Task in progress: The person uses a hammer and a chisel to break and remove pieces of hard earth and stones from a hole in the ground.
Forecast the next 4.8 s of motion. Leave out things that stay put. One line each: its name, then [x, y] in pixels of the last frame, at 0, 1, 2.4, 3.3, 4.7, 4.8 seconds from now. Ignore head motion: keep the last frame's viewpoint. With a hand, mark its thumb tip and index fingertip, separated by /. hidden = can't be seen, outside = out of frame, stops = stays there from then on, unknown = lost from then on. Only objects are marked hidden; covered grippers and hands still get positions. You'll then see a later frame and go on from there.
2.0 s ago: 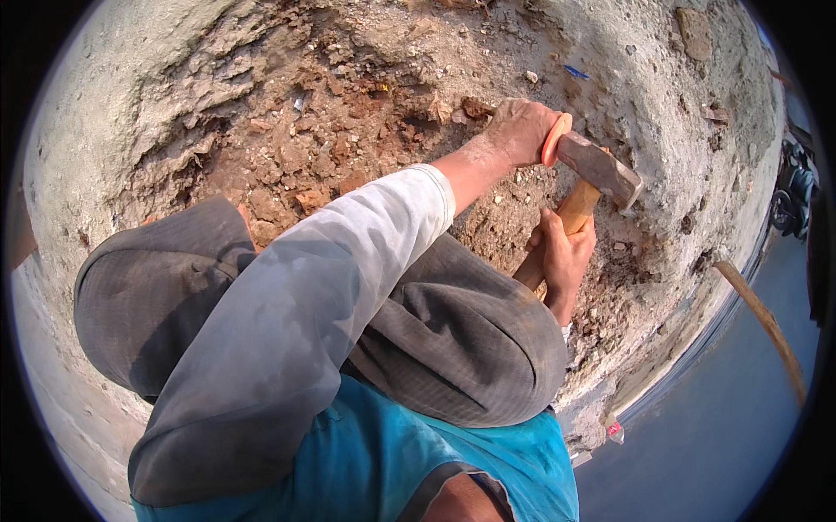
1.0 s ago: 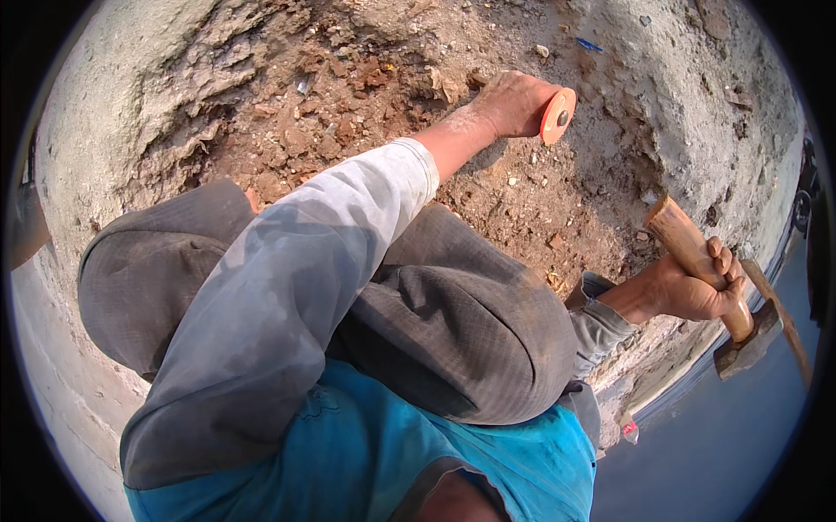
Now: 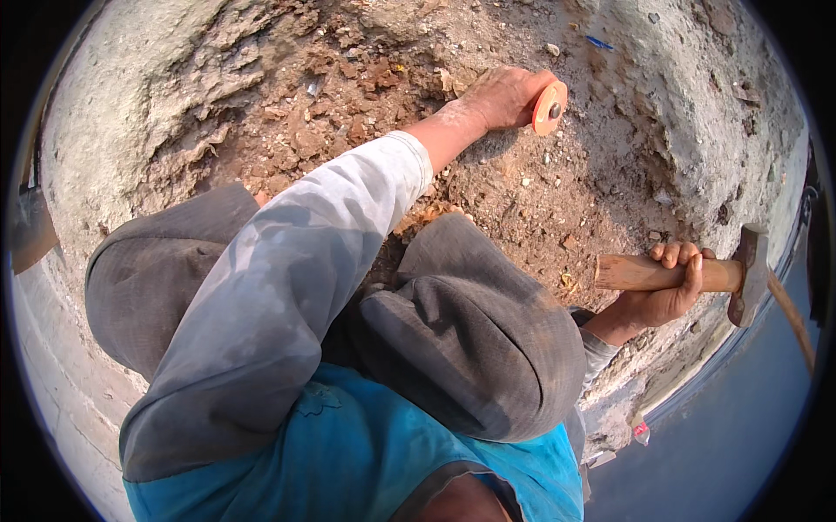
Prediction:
sledge hammer with wooden handle: [705, 275] [543, 195] [528, 206] [534, 209] [506, 217] [506, 217]
chisel with orange hand guard: [545, 107] [529, 108] [503, 185] [429, 154] [246, 37] [282, 4]
left hand: [546, 110]/[557, 83] [532, 120]/[536, 102] [497, 197]/[509, 181] [431, 198]/[451, 157] [318, 32]/[336, 28] [332, 5]/outside
right hand: [698, 265]/[700, 257] [517, 216]/[522, 215] [517, 219]/[517, 216] [517, 220]/[529, 220] [345, 248]/[329, 214] [359, 257]/[338, 226]

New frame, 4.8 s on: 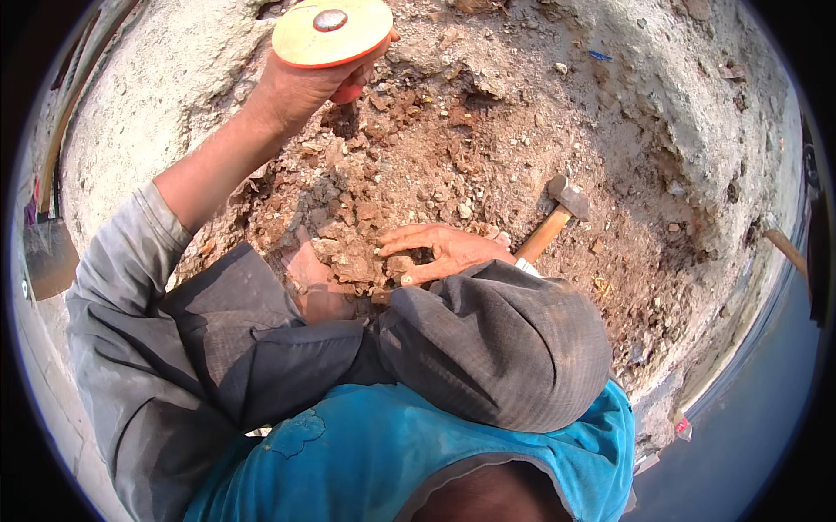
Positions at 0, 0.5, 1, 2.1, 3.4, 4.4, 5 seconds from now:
sledge hammer with wooden handle: [555, 219] [562, 218] [609, 169] outside outside [529, 148] [534, 155]
chisel with orange hand guard: [334, 42] outside outside outside [423, 5] [486, 188] [392, 46]
left hand: [385, 44]/[385, 34] outside outside [475, 3]/outside [448, 13]/outside [495, 203]/[502, 166] [433, 46]/[429, 46]
right hand: [409, 282]/[385, 254] [542, 231]/[560, 224] [571, 189]/[580, 172] outside unknown

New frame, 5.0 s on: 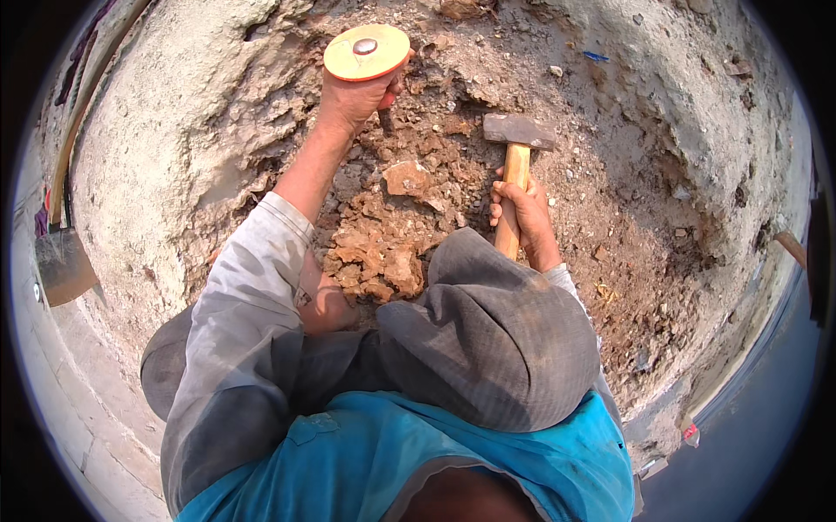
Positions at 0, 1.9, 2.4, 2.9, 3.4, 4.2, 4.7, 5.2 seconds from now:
sledge hammer with wooden handle: [516, 164] hidden hidden [726, 19] [563, 125] [556, 170] [547, 172] [557, 174]
chisel with orange hand guard: [368, 60] [504, 14] [498, 18] [488, 25] [471, 50] [453, 215] [457, 111] [507, 103]
left hand: [409, 57]/[407, 56] [520, 31]/outside [512, 32]/[507, 7] [499, 41]/[491, 14] [496, 65]/[486, 41] [460, 232]/[461, 205] [466, 126]/[460, 107] [513, 115]/[511, 93]

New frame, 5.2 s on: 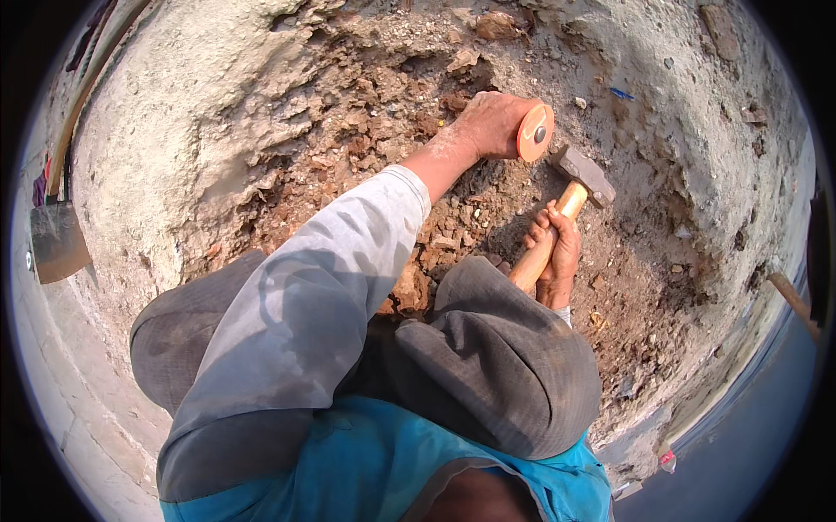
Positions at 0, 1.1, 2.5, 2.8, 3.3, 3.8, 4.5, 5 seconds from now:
sledge hammer with wooden handle: [568, 206] [552, 176] [698, 214] [546, 130] [542, 142] [521, 135] [507, 166] [490, 212]
chisel with orange hand guard: [530, 132] [509, 117] [503, 67] [491, 75] [492, 77] [470, 78] [426, 157] [460, 119]
left hand: [534, 144]/[536, 122] [521, 126]/[517, 107] [508, 74]/[496, 63] [503, 78]/[492, 59] [501, 82]/[493, 63] [487, 85]/[484, 65] [444, 162]/[445, 144] [463, 125]/[467, 109]
right hand: [558, 212]/[556, 204] [531, 191]/[537, 189] [674, 195]/[673, 186] [525, 141]/[531, 140] [528, 150]/[534, 151] [515, 145]/[523, 143] [485, 200]/[493, 189] [473, 244]/[477, 231]

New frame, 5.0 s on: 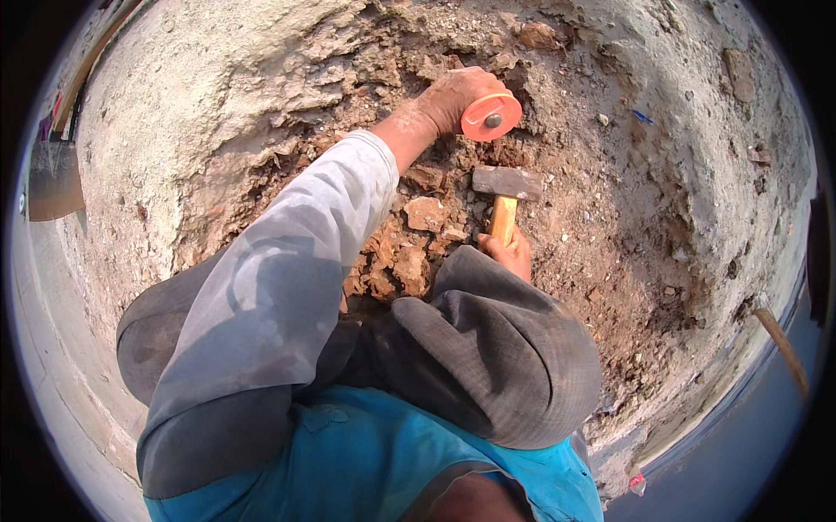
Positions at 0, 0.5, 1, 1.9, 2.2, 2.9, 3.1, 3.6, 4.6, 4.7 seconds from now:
sledge hammer with wooden handle: [504, 209] [502, 210] [548, 213] [644, 225] [755, 337] [702, 271] [635, 232] [594, 227] [577, 250] [577, 250]
chisel with orange hand guard: [489, 115] [499, 118] [561, 211] [620, 148] [624, 156] [604, 148] [602, 143] [588, 145] [500, 264] [506, 258]
left hand: [490, 121]/[496, 106] [514, 135]/[518, 122] [570, 229]/[578, 200] [627, 156]/[624, 142] [627, 160]/[628, 147] [615, 157]/[622, 143] [601, 149]/[606, 137] [587, 153]/[592, 136] [506, 258]/[515, 245] [505, 259]/[514, 247]
right hand: [484, 238]/[488, 227] [484, 240]/[488, 235] [487, 234]/[491, 225] [619, 223]/[624, 224] [761, 321]/[762, 308] [702, 263]/[695, 263] [619, 230]/[622, 231] [572, 232]/[573, 230] [559, 252]/[561, 247] [559, 251]/[560, 246]

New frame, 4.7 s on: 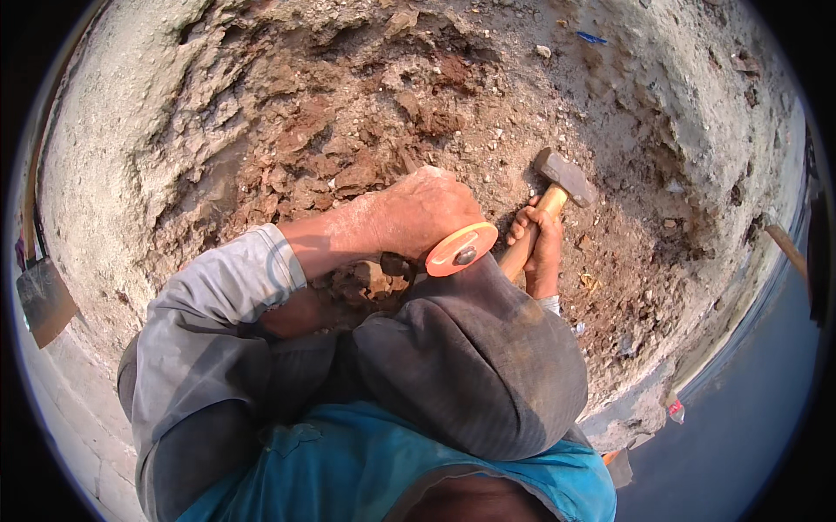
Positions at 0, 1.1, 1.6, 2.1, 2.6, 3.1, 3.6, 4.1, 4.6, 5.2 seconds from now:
sledge hammer with wooden handle: [551, 204] [541, 202] [705, 305] [700, 286] [658, 246] [615, 218] [584, 200] [578, 191] [614, 183] [634, 194]
chisel with orange hand guard: [458, 244] [574, 134] [568, 131] [550, 116] [551, 112] [541, 109] [536, 109] [543, 114] [551, 120] [538, 124]
left hand: [459, 245]/[465, 229] [576, 151]/[583, 127] [572, 140]/[575, 115] [555, 124]/[555, 105] [550, 116]/[557, 99] [541, 114]/[551, 94] [520, 130]/[534, 75] [506, 151]/[533, 94] [520, 162]/[539, 96] [519, 163]/[523, 97]
right hand: [531, 209]/[532, 201] [527, 202]/[526, 190] [706, 292]/[716, 279] [685, 270]/[692, 250] [631, 237]/[638, 224] [586, 215]/[590, 207] [550, 205]/[554, 204] [552, 216]/[559, 194] [595, 203]/[598, 188] [605, 209]/[611, 194]

